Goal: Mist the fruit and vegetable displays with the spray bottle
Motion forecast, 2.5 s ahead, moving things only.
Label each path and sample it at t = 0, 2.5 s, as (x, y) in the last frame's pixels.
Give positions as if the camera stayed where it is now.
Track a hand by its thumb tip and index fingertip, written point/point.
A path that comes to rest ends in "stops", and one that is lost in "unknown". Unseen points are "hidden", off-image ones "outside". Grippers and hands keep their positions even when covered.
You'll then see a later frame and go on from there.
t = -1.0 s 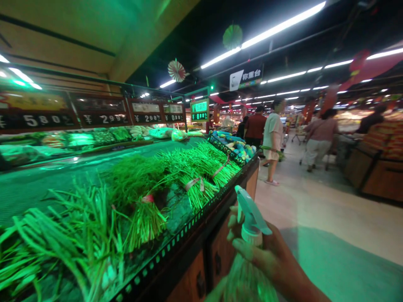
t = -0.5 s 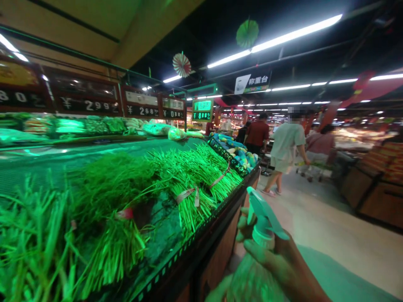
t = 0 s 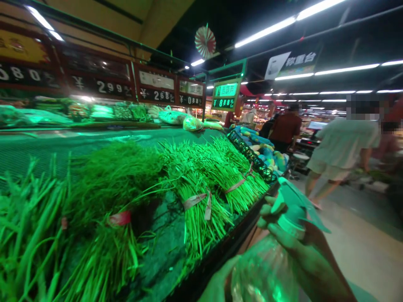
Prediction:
clear plastic spray bottle: (276, 252) (261, 295)
left hand: (244, 285)/(247, 262) outside
right hand: (270, 223)/(268, 217) (246, 297)/(226, 256)

